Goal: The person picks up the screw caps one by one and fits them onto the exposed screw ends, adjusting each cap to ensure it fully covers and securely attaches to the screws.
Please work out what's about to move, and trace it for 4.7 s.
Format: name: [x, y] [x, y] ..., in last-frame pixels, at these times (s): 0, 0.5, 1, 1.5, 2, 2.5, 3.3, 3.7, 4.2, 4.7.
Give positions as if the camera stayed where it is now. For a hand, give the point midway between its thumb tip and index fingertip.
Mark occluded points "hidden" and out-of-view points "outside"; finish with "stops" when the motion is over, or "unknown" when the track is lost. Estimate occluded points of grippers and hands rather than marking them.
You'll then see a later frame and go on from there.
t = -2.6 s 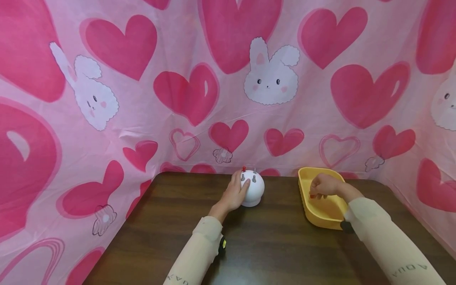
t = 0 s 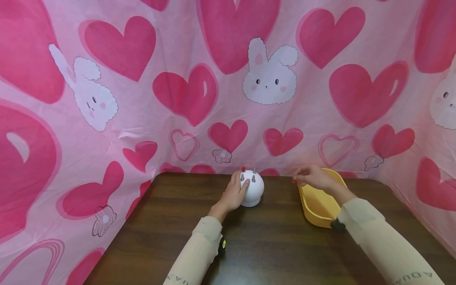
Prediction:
small red screw cap: [294, 181] [289, 180] [283, 175] [273, 173] [264, 171] [257, 169] [249, 169] [245, 170] [244, 170] [242, 173]
right hand: [295, 180] [290, 179] [283, 174] [272, 172] [264, 169] [256, 168] [249, 168] [245, 169] [244, 170] [242, 173]

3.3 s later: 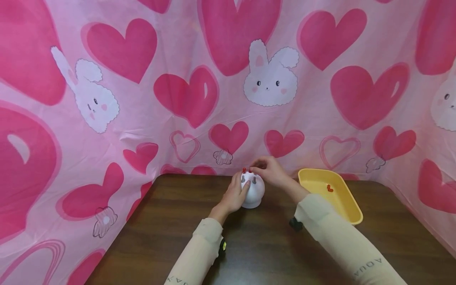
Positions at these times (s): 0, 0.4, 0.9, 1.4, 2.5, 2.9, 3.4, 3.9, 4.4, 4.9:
small red screw cap: [250, 170] [246, 171] [244, 172] [243, 174] stops
right hand: [250, 169] [246, 170] [244, 172] [242, 174] [244, 177] [250, 176] [257, 177] [265, 178] [279, 177] [291, 177]

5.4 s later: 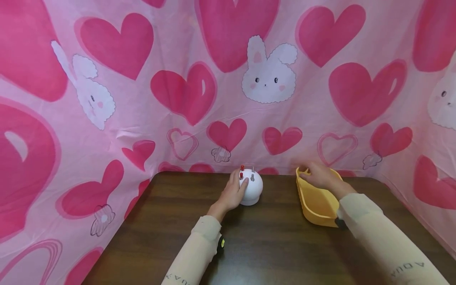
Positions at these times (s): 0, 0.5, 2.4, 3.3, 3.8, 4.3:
right hand: [298, 172] [306, 173] [326, 187] [320, 191] [321, 190] unknown

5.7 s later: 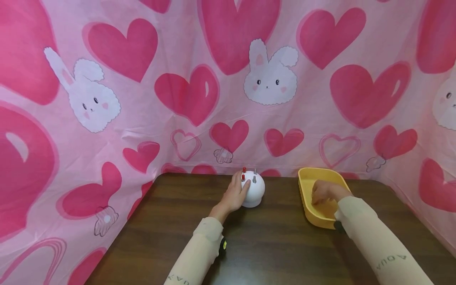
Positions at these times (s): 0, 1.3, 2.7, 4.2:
small red screw cap: [313, 203] [307, 191] [298, 179] [274, 170]
right hand: [317, 204] [309, 193] [298, 180] [273, 169]

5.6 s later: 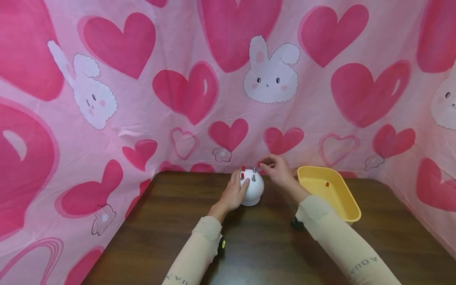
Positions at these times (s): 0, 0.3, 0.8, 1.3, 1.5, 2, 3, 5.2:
right hand: [259, 164] [257, 165] [255, 167] [255, 171] [255, 171] [260, 170] [299, 171] [325, 186]

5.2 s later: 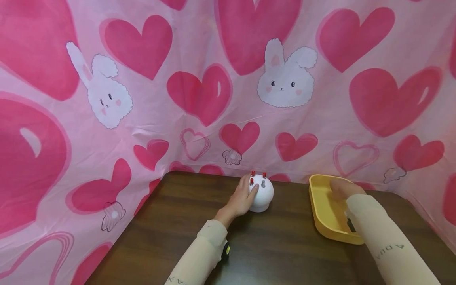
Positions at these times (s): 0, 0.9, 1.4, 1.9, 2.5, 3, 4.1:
small red screw cap: hidden hidden hidden hidden [322, 200] [320, 194] [310, 177]

